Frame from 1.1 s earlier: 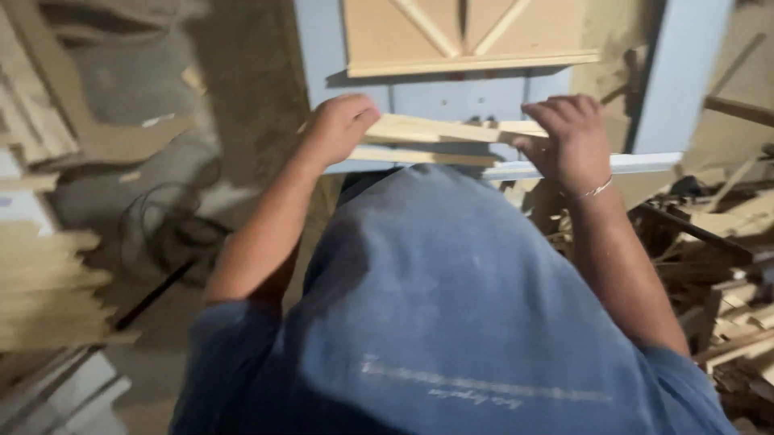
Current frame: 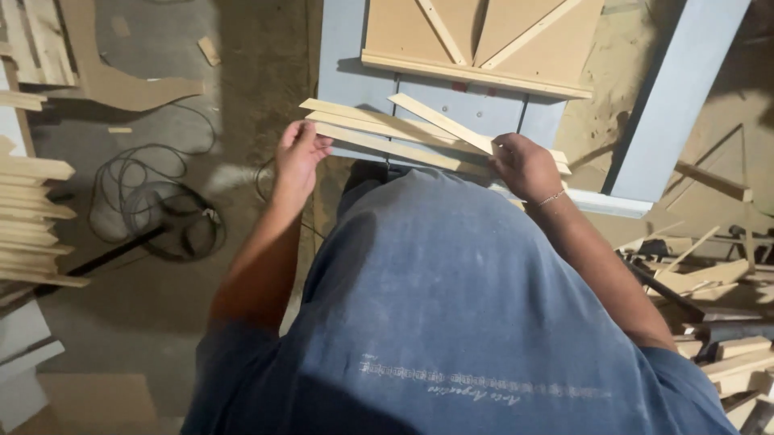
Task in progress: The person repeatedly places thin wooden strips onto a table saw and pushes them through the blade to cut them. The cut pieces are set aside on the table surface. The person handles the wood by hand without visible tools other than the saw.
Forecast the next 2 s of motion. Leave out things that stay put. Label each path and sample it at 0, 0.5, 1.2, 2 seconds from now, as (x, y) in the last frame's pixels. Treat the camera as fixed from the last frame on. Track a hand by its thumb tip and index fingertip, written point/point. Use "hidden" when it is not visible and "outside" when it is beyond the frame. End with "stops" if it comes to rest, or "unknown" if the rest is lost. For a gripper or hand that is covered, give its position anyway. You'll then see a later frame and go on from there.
thin wooden strip with angled ends: (466, 134) (466, 129) (691, 71) (515, 160)
thin wooden strip with angled ends: (414, 153) (442, 137) (547, 82) (500, 166)
left hand: (309, 123)/(312, 123) (335, 101)/(339, 102) (420, 104)/(421, 105) (424, 181)/(426, 163)
right hand: (494, 162)/(496, 142) (485, 154)/(490, 126) (630, 84)/(620, 72) (580, 150)/(567, 159)

